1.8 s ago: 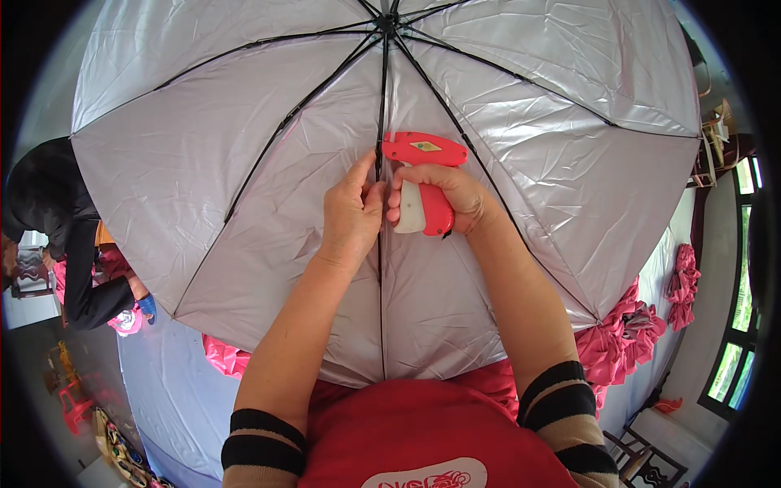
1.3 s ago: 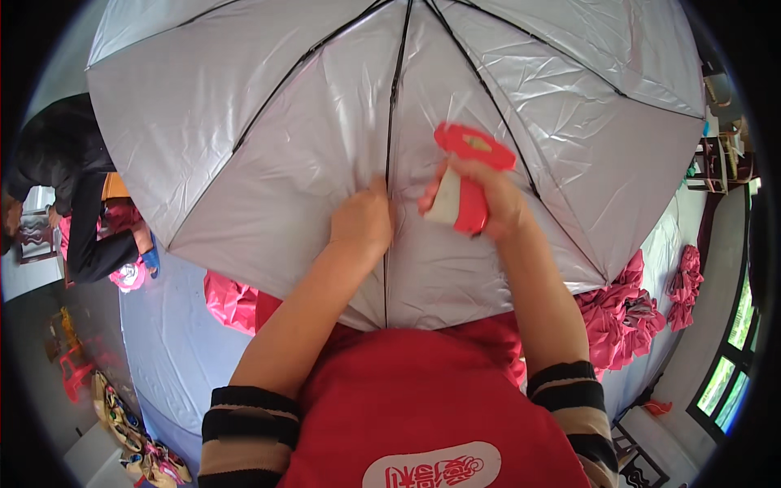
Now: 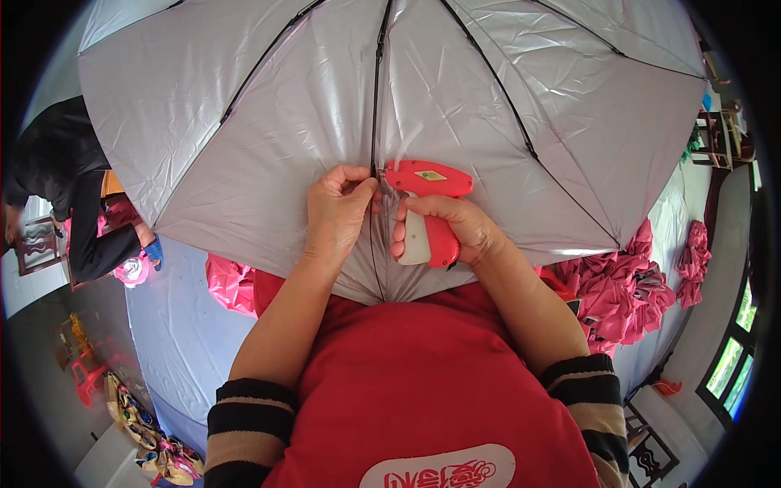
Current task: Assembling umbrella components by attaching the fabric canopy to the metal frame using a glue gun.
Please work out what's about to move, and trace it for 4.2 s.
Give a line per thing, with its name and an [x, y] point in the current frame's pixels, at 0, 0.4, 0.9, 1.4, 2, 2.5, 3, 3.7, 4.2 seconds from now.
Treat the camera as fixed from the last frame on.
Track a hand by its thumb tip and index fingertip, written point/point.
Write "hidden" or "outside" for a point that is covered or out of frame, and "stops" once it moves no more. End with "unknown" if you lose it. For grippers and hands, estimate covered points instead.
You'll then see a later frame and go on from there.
open silver umbrella: [386, 122] [393, 111] [392, 66] [398, 48] [395, 55] [398, 54] [389, 90] [390, 115] [390, 123]
red and white tagging gun: [428, 207] [427, 208] [484, 168] [435, 67] [437, 72] [433, 69] [451, 150] [423, 210] [423, 208]
left hand: [373, 180]/[373, 176] [376, 181]/[381, 178] [250, 132]/[230, 110] [362, 92]/[364, 52] [378, 100]/[374, 57] [385, 100]/[381, 56] [369, 161]/[362, 148] [375, 176]/[373, 175] [374, 176]/[372, 172]
right hand: [413, 204]/[403, 213] [402, 197]/[394, 207] [450, 163]/[440, 177] [413, 59]/[407, 69] [417, 63]/[412, 73] [411, 61]/[409, 72] [429, 140]/[418, 155] [403, 199]/[396, 209] [404, 198]/[397, 211]

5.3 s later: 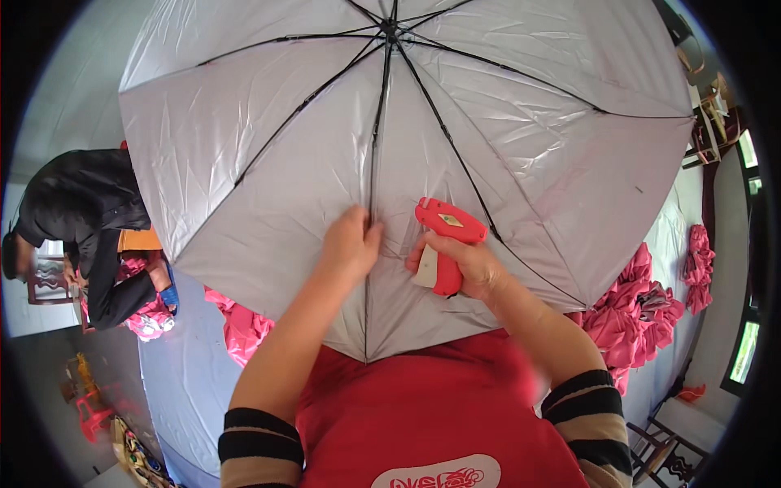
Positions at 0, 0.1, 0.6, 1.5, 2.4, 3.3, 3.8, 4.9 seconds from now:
open silver umbrella: [393, 146] [392, 145] [392, 133] [394, 143] [386, 198] [385, 205] [399, 199] [399, 158]
red and white tagging gun: [445, 243] [438, 230] [418, 159] [416, 162] [418, 280] [413, 281] [407, 281] [440, 220]
left hand: [377, 227]/[365, 212] [372, 202]/[365, 187] [373, 171]/[369, 142] [377, 173]/[374, 144] [369, 251]/[367, 252] [366, 253]/[366, 251] [367, 256]/[371, 252] [388, 166]/[379, 149]
right hand: [428, 231]/[419, 241] [421, 218]/[413, 229] [398, 148]/[395, 158] [394, 155]/[391, 166] [401, 269]/[393, 279] [395, 273]/[388, 286] [388, 269]/[382, 276] [424, 202]/[417, 218]

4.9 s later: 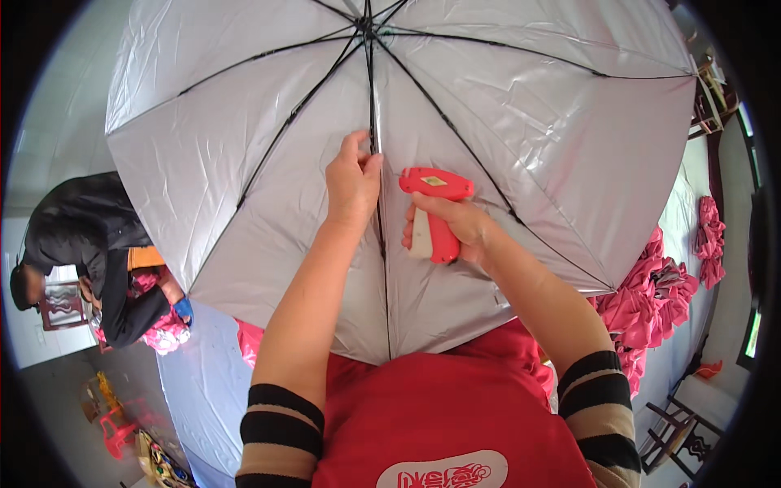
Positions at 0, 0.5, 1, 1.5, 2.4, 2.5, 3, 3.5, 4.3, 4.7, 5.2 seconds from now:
open silver umbrella: [388, 149] [379, 135] [379, 139] [383, 140] [383, 191] [380, 193] [380, 198] [381, 201] [388, 181] [377, 151] [372, 139]
red and white tagging gun: [434, 210] [415, 159] [417, 161] [413, 155] [422, 290] [423, 282] [416, 278] [412, 277] [458, 238] [418, 214] [399, 159]
left hand: [378, 158]/[367, 142] [374, 162]/[368, 140] [374, 163]/[367, 141] [376, 161]/[373, 138] [373, 243]/[365, 243] [374, 248]/[368, 248] [372, 248]/[370, 247] [370, 251]/[370, 248] [318, 212]/[308, 197] [359, 173]/[351, 156] [358, 178]/[353, 148]
right hand: [416, 193]/[411, 209] [394, 154]/[392, 157] [396, 156]/[393, 163] [394, 146]/[390, 161] [407, 282]/[399, 290] [407, 271]/[398, 281] [397, 270]/[390, 280] [393, 269]/[386, 281] [445, 222]/[436, 237] [399, 202]/[397, 216] [378, 148]/[378, 161]

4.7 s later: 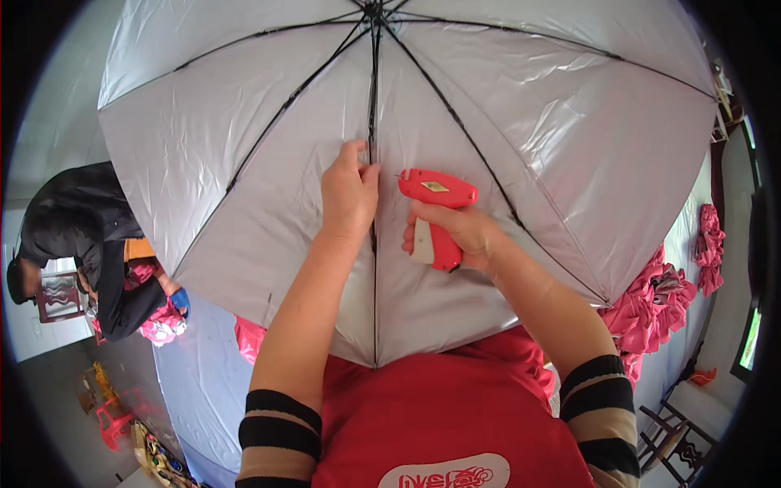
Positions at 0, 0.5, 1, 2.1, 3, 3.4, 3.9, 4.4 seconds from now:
open silver umbrella: [393, 146] [388, 133] [387, 136] [386, 188] [386, 201] [395, 198] [403, 181] [395, 169]
red and white tagging gun: [436, 215] [418, 157] [424, 152] [421, 298] [416, 282] [413, 281] [461, 248] [471, 236]
left hand: [373, 169]/[366, 150] [372, 173]/[367, 142] [376, 176]/[370, 145] [370, 247]/[363, 246] [368, 253]/[367, 252] [370, 255]/[373, 253] [303, 240]/[286, 213] [398, 214]/[388, 203]
right hand: [417, 202]/[413, 215] [397, 144]/[395, 157] [402, 144]/[398, 161] [404, 287]/[398, 299] [397, 272]/[388, 288] [391, 268]/[389, 283] [431, 248]/[424, 261] [458, 220]/[445, 234]

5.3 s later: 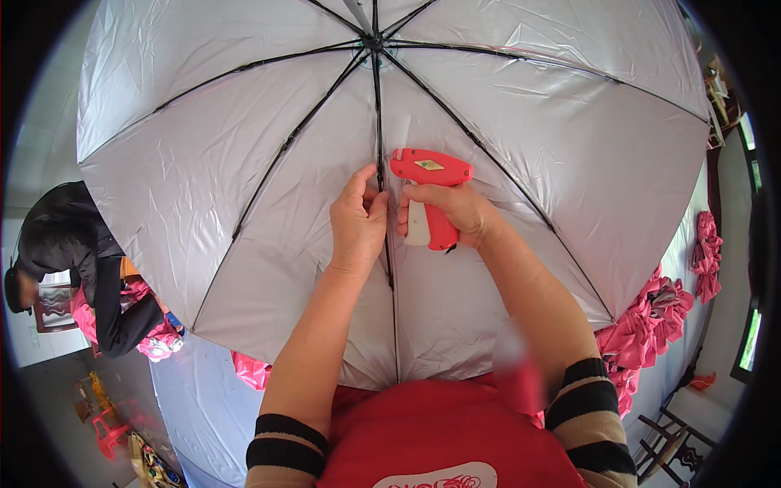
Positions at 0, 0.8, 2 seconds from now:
open silver umbrella: [384, 165] [389, 168] [391, 235]
red and white tagging gun: [430, 194] [431, 185] [428, 326]
left hand: [382, 196]/[376, 169] [385, 195]/[382, 168] [382, 292]/[380, 291]
right hand: [411, 187]/[407, 194] [406, 179]/[404, 192] [412, 317]/[404, 324]

